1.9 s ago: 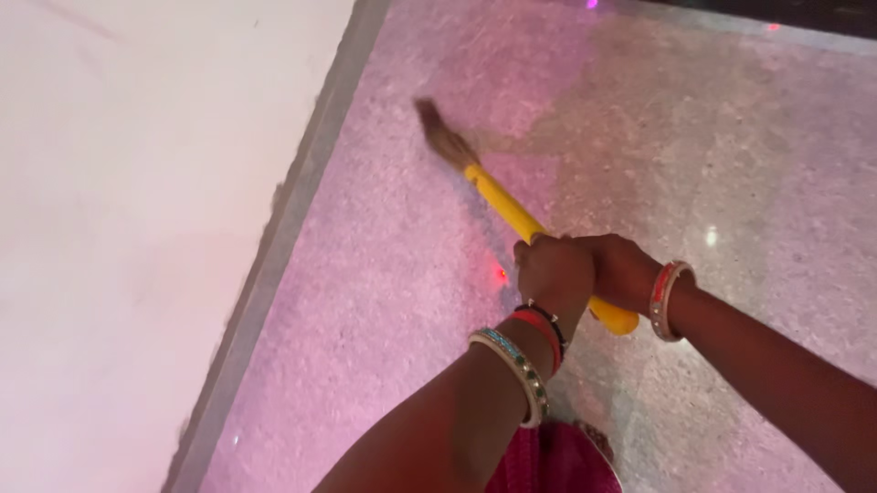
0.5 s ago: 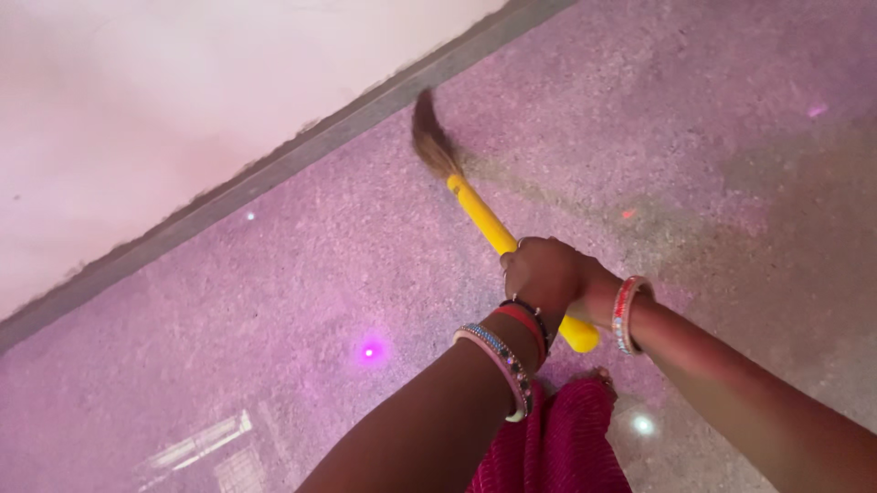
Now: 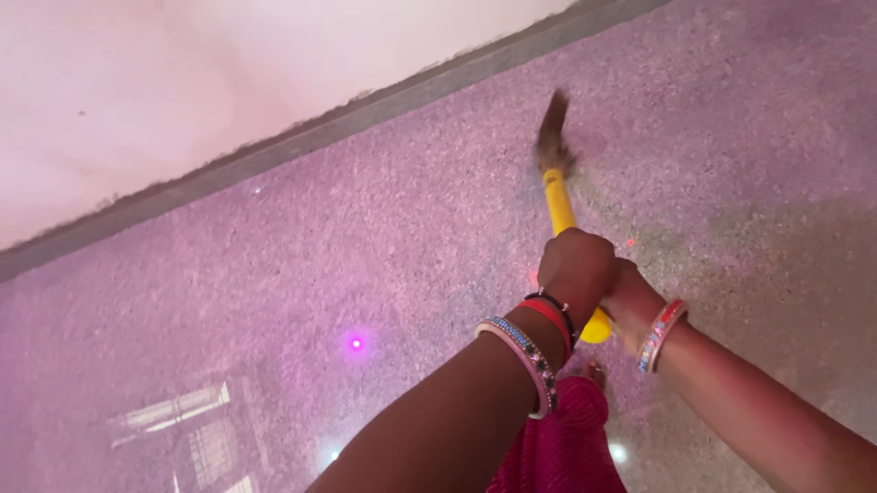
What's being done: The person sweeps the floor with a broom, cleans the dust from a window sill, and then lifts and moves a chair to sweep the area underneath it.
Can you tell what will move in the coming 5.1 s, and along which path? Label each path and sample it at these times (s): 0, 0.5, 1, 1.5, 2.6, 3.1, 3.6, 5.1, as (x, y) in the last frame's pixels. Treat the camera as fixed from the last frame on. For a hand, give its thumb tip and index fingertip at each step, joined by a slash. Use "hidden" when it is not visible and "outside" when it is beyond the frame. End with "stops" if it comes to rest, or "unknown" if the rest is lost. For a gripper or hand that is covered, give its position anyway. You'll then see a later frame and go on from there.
grass broom with yellow handle: (560, 208) (411, 252) (339, 241) (287, 289) (160, 384) (114, 356) (68, 418) (30, 377)
left hand: (597, 250)/(589, 259) (470, 284)/(457, 296) (395, 263)/(398, 277) (347, 286)/(348, 299) (194, 402)/(214, 404) (148, 395)/(161, 385) (117, 412)/(137, 415) (58, 399)/(75, 397)
right hand: (569, 278)/(565, 274) (458, 314)/(451, 304) (401, 268)/(394, 278) (352, 291)/(348, 308) (216, 409)/(225, 405) (176, 381)/(182, 394) (126, 413)/(132, 424) (104, 402)/(117, 394)

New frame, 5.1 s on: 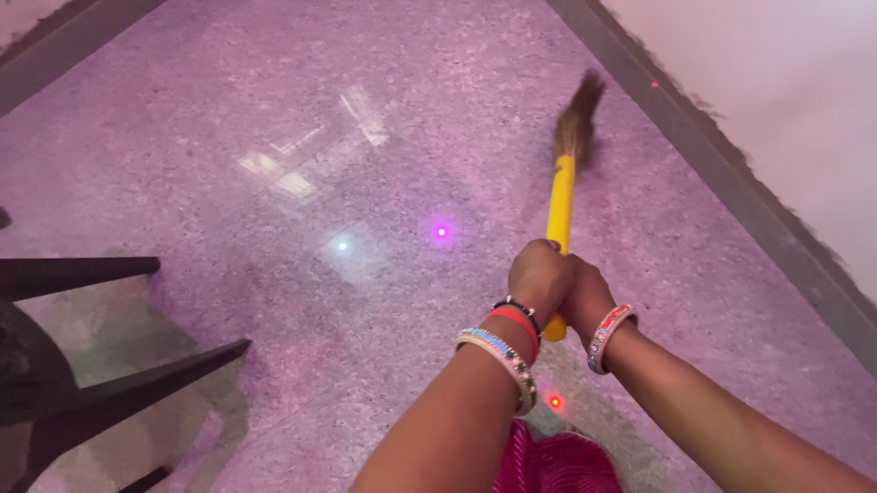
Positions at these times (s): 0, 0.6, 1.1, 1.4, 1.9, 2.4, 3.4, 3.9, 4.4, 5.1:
grass broom with yellow handle: (562, 194) (479, 142) (460, 120) (404, 104) (497, 36) (470, 15) outside outside outside outside
left hand: (566, 256)/(552, 250) (508, 210)/(498, 205) (473, 171)/(462, 177) (450, 149)/(444, 152) (507, 74)/(498, 77) (523, 47)/(517, 59) outside/(460, 22) (445, 16)/(446, 32) (380, 7)/(380, 23) outside
right hand: (547, 276)/(549, 273) (499, 229)/(501, 212) (467, 200)/(473, 198) (449, 172)/(444, 178) (514, 91)/(501, 102) (525, 62)/(513, 71) (472, 11)/(460, 29) (472, 50)/(460, 64) (403, 25)/(392, 40) outside/(400, 8)

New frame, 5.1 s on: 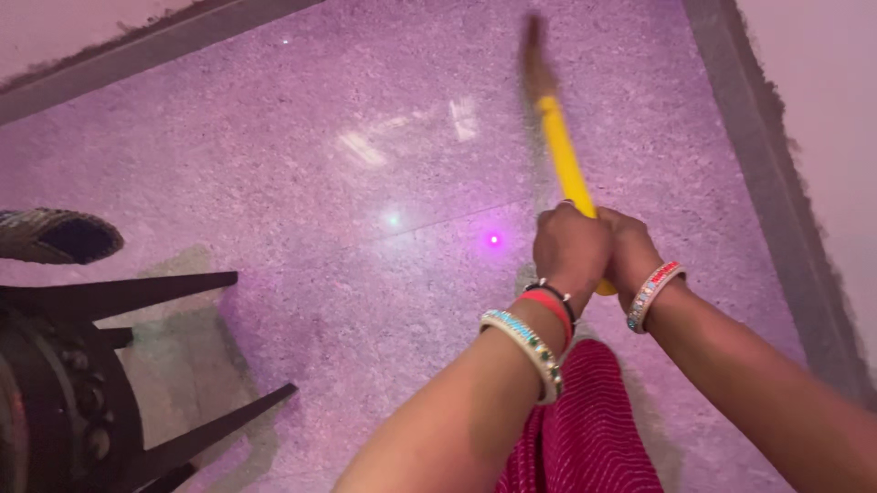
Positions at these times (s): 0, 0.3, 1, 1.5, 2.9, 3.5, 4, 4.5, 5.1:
grass broom with yellow handle: (562, 148) (607, 106) (628, 96) (677, 76) (386, 99) (355, 92) (228, 75) outside outside
left hand: (598, 213)/(577, 216) (649, 179)/(633, 194) (677, 158)/(657, 168) (726, 129)/(678, 148) (432, 129)/(433, 151) (387, 124)/(396, 139) (312, 76)/(318, 105) outside outside
right hand: (595, 217)/(573, 221) (659, 190)/(636, 193) (671, 165)/(649, 173) (706, 141)/(668, 152) (443, 145)/(436, 157) (412, 136)/(406, 151) (316, 102)/(319, 117) outside unknown

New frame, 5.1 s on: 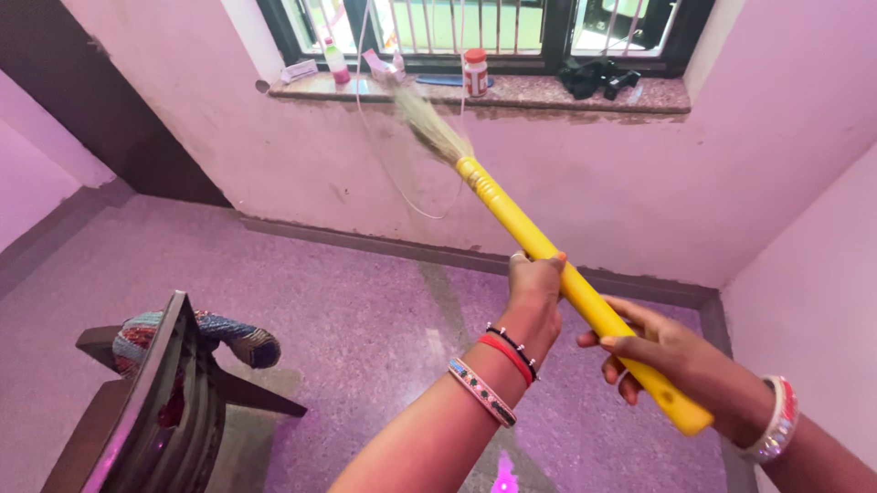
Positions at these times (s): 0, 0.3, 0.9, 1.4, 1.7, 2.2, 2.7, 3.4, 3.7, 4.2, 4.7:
grass broom with yellow handle: (528, 236) (593, 231) (597, 186) (608, 177) (621, 157) (636, 171) (663, 124) (664, 162) (674, 168) (689, 156) (719, 127)
left hand: (560, 254)/(545, 248) (630, 262)/(621, 259) (610, 198)/(606, 196) (616, 196)/(616, 200) (556, 225)/(567, 207) (530, 181)/(534, 172) (502, 159)/(504, 151) (524, 154)/(522, 153) (526, 146)/(521, 149) (560, 121)/(556, 124) (596, 66)/(592, 87)
right hand: (604, 335)/(586, 300) (613, 283)/(597, 274) (617, 280)/(613, 229) (598, 199)/(599, 185) (608, 190)/(623, 180) (644, 217)/(667, 183) (704, 192)/(715, 150) (728, 224)/(731, 183) (740, 227)/(729, 190) (770, 218)/(780, 167) (777, 203)/(791, 154)

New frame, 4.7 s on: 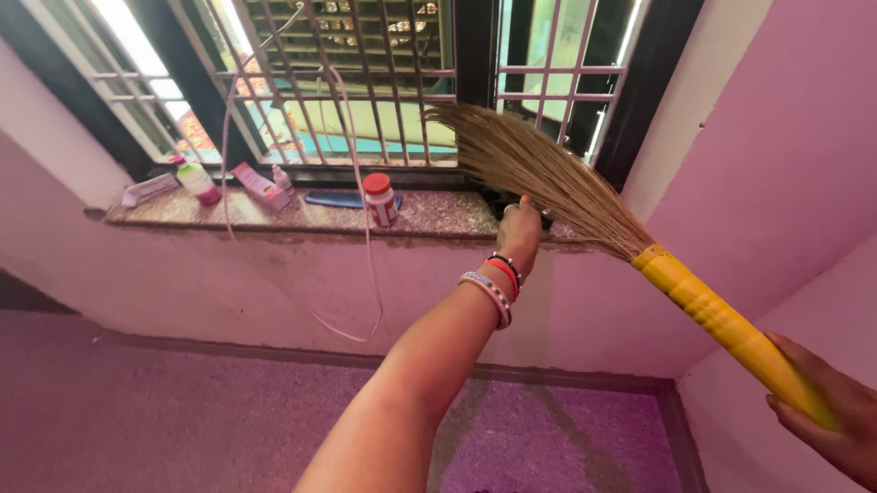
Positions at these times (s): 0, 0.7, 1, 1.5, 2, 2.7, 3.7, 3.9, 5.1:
grass broom with yellow handle: (678, 283) (690, 275) (724, 297) (728, 334) (783, 301) (767, 330) (669, 323) (651, 341) (530, 298)
left hand: (524, 198)/(521, 214) (566, 246)/(564, 245) (571, 227)/(545, 213) (528, 251)/(527, 253) (521, 229)/(500, 223) (536, 220)/(517, 220) (475, 230)/(474, 232) (440, 244)/(435, 246) (335, 263)/(333, 272)
right hand: (769, 400)/(773, 332) (783, 397)/(788, 321) (850, 439)/(851, 365) (855, 469)/(851, 410) outside outside (787, 453)/(786, 400) (785, 445)/(772, 398) (633, 341)/(613, 301)

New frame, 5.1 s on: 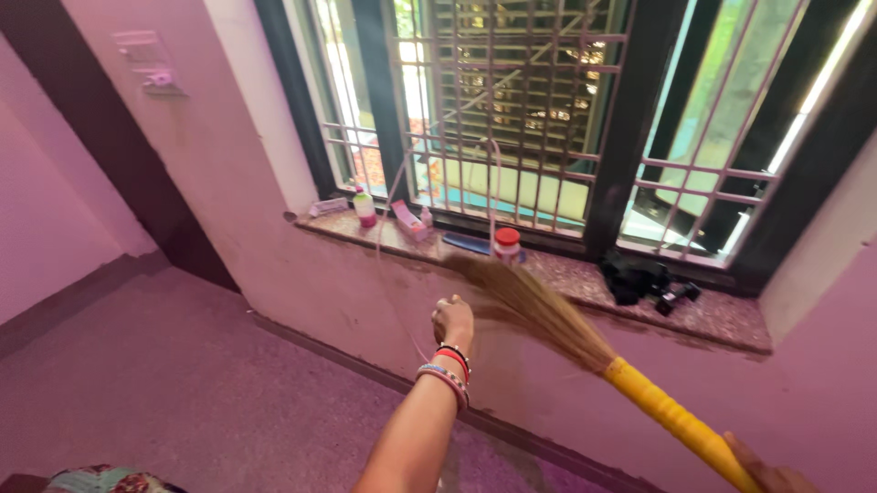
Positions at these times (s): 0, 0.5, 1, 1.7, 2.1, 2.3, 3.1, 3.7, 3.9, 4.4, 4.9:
grass broom with yellow handle: (633, 383) (592, 348) (524, 362) (474, 311) (449, 320) (431, 292) (434, 300) (418, 349) (411, 374) (392, 420) (419, 471)
left hand: (455, 296)/(449, 304) (398, 299)/(394, 308) (374, 292)/(376, 302) (347, 291)/(348, 297) (331, 288)/(333, 293) (326, 294)/(330, 298) (340, 320)/(340, 323) (345, 328)/(347, 330) (338, 350)/(342, 353) (351, 387)/(359, 388) (381, 422)/(395, 417)
right hand: (751, 467)/(732, 413) (686, 433)/(672, 382) (619, 412)/(609, 364) (544, 371)/(533, 328) (509, 364)/(495, 326) (502, 350)/(486, 309) (489, 368)/(486, 325) (466, 410)/(463, 366) (438, 427)/(448, 393) (391, 446)/(395, 444) (398, 450)/(398, 454)

